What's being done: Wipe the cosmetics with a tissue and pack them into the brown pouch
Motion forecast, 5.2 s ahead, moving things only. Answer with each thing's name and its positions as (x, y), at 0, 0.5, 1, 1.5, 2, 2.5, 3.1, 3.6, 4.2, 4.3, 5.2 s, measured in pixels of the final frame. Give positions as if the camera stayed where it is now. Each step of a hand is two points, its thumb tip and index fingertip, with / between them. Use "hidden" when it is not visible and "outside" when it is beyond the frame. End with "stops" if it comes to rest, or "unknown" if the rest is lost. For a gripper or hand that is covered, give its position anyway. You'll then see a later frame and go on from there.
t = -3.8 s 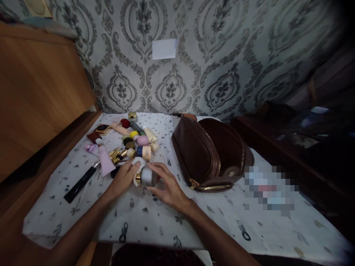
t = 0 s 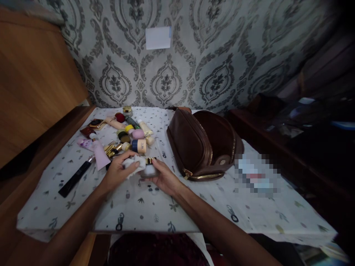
white tissue: (135, 163) (137, 168) (138, 177) (142, 177) (144, 174) (143, 163) (148, 174) (144, 163) (148, 173) (144, 162) (146, 174)
left hand: (139, 163)/(140, 160) (141, 167)/(142, 164) (142, 174)/(142, 172) (146, 176)/(147, 173) (147, 172)/(148, 169) (148, 165)/(149, 162) (151, 171)/(153, 168) (149, 164)/(150, 160) (151, 170)/(153, 165) (150, 165)/(151, 160) (150, 170)/(152, 167)

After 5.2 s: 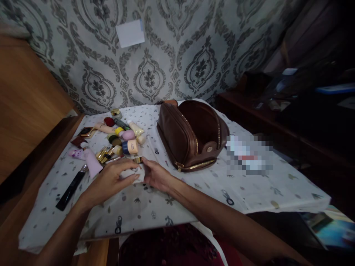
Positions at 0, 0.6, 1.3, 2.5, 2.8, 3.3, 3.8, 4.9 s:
white tissue: (134, 174) (129, 164) (131, 168) (133, 170) (135, 173) (130, 163) (139, 176) (134, 163)
frosted white jar with gold lid: (139, 163) (139, 168) (139, 166) (139, 163) (139, 163) (138, 171) (140, 163) (139, 172)
left hand: (137, 170)/(139, 167) (135, 166)/(137, 161) (136, 169)/(138, 164) (136, 168)/(137, 164) (137, 169)/(138, 165) (136, 164)/(137, 158) (142, 171)/(144, 166) (140, 164)/(142, 160)

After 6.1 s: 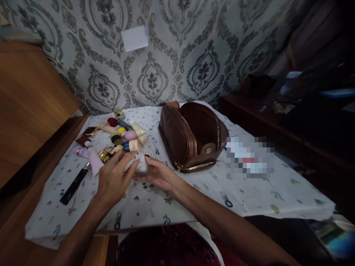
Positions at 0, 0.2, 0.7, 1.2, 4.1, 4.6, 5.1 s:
white tissue: (138, 160) (137, 159) (140, 157) (144, 167) hidden hidden (116, 153)
frosted white jar with gold lid: (142, 167) (143, 166) (145, 164) (150, 154) hidden (175, 129) hidden
left hand: (136, 160)/(137, 154) (137, 159)/(138, 154) (139, 160)/(141, 153) (140, 172)/(149, 166) unknown
right hand: (143, 158)/(140, 155) (144, 158)/(142, 155) (144, 158)/(142, 154) (150, 146)/(142, 153) (213, 146)/(192, 135) unknown

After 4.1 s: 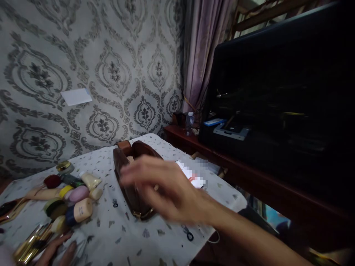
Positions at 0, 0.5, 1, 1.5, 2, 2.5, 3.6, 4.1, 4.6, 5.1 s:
white tissue: hidden hidden (42, 240) (51, 171) (54, 192) (61, 231) (82, 236) (67, 260) outside (91, 257)
yellowish glass jar with gold lid: (64, 168) (64, 168) (64, 168) (64, 168) (66, 165) (77, 222) (94, 245) (92, 241) (92, 243) (92, 246)

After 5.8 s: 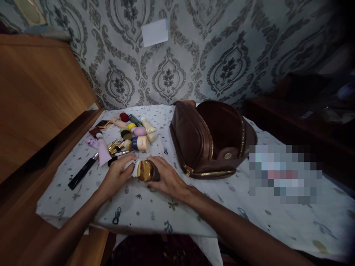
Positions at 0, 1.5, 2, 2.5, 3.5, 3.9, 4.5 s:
white tissue: (135, 167) (140, 164) (143, 159) (145, 164) (139, 166) (138, 164) (140, 163)
yellowish glass jar with gold lid: (148, 171) (148, 170) (153, 166) (154, 171) (152, 167) (152, 168) (155, 166)
left hand: (135, 163)/(140, 163) (136, 159)/(143, 155) (151, 175)/(143, 148) (145, 165)/(149, 155) (138, 158)/(145, 157) (142, 158)/(142, 155) (144, 163)/(144, 159)
right hand: (147, 182)/(143, 161) (144, 184)/(143, 161) (150, 167)/(148, 153) (151, 163)/(150, 157) (156, 158)/(152, 157) (156, 158)/(150, 157) (159, 156)/(155, 157)

